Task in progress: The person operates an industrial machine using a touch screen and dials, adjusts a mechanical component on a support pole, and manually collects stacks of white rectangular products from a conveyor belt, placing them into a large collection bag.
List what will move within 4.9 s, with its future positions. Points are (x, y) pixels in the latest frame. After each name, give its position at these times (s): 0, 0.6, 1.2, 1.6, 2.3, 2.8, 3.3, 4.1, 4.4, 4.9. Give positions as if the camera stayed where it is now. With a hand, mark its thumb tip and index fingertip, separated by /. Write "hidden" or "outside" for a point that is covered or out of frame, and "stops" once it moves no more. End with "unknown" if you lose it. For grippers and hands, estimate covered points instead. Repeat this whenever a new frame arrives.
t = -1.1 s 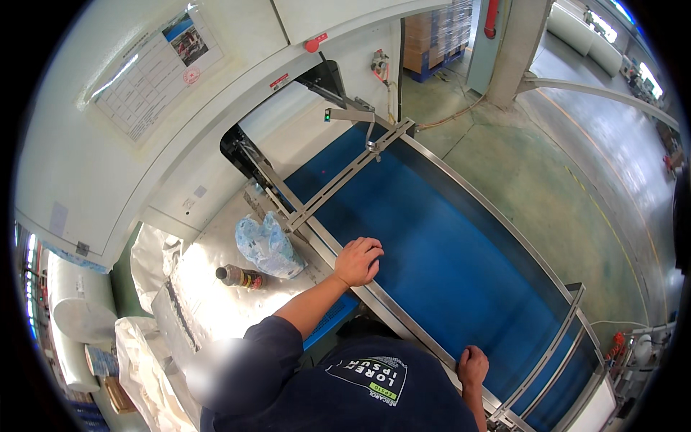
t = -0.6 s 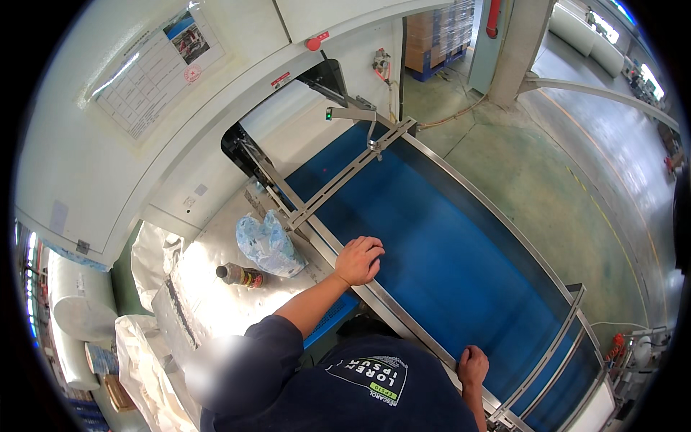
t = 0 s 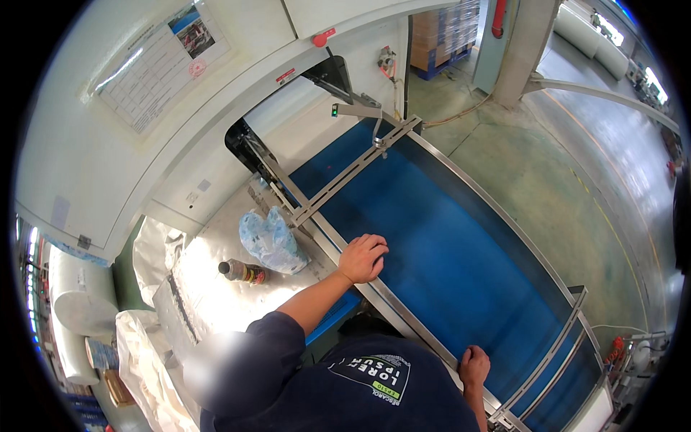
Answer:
stack of white folded paper towels: hidden hidden hidden hidden hidden hidden (298, 128) (298, 128) (298, 128) (417, 223)
left hand: (381, 259)/(385, 252) (381, 259)/(385, 252) (381, 258)/(385, 252) (380, 260)/(385, 252) (380, 259)/(385, 253) (380, 260)/(385, 252) (383, 262)/(387, 253) (352, 244)/(363, 215) (362, 240)/(380, 211) (378, 280)/(402, 259)
right hand: (470, 350)/(469, 349) (470, 350)/(470, 349) (471, 349)/(470, 349) (467, 353)/(468, 351) (468, 351)/(467, 351) (469, 350)/(469, 349) (470, 352)/(471, 349) (441, 198)/(448, 181) (429, 190)/(430, 170) (451, 235)/(463, 217)

